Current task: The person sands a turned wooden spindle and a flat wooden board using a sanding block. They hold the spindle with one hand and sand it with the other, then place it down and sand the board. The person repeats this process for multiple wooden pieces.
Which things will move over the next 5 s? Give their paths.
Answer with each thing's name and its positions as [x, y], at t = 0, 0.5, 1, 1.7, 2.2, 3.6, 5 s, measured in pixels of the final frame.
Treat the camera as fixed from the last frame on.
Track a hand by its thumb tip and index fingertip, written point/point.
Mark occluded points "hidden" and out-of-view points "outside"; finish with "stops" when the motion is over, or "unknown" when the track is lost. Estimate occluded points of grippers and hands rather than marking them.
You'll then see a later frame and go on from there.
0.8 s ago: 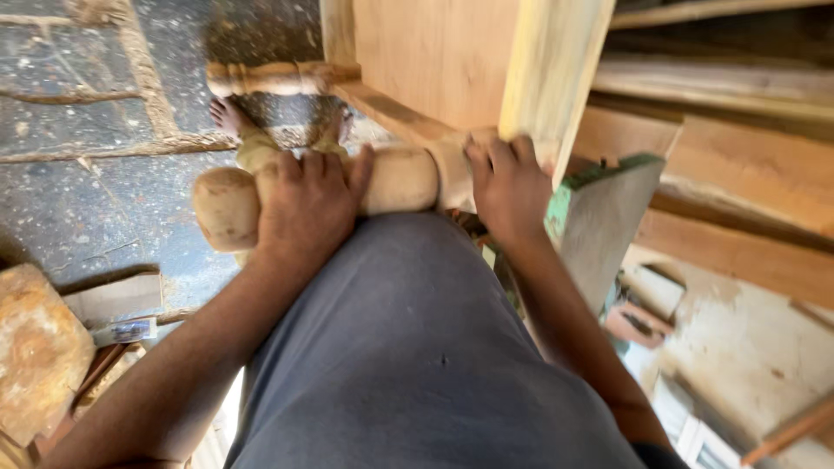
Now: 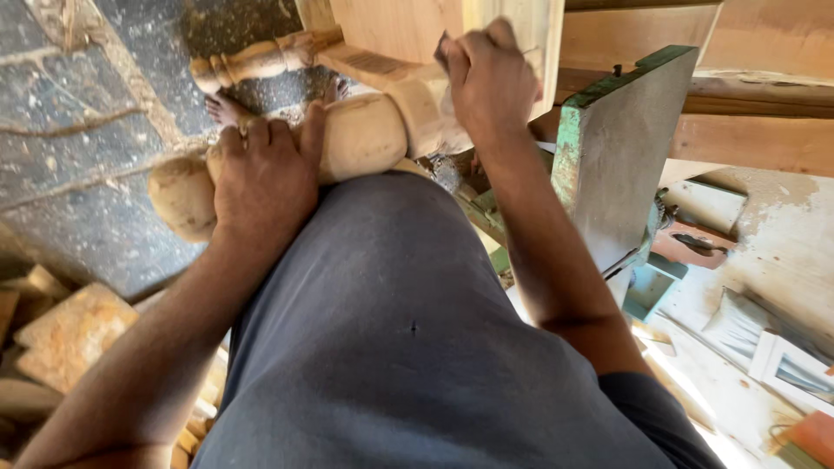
wooden table frame with turned legs: [365, 134] [366, 138] [373, 139] [371, 142] [369, 145] [334, 121] [293, 117]
dark sanding block: [446, 52] [446, 58] [476, 77] [467, 52] [499, 81] [506, 106] [523, 146]
left hand: [302, 148]/[308, 105] [300, 153]/[308, 108] [310, 157]/[318, 114] [309, 155]/[317, 115] [302, 155]/[307, 113] [310, 170]/[295, 81] [423, 69]/[389, 69]
right hand: [454, 56]/[465, 70] [448, 52]/[463, 59] [470, 65]/[483, 71] [480, 68]/[492, 73] [490, 78]/[487, 84] [540, 88]/[527, 93] [543, 121]/[533, 124]

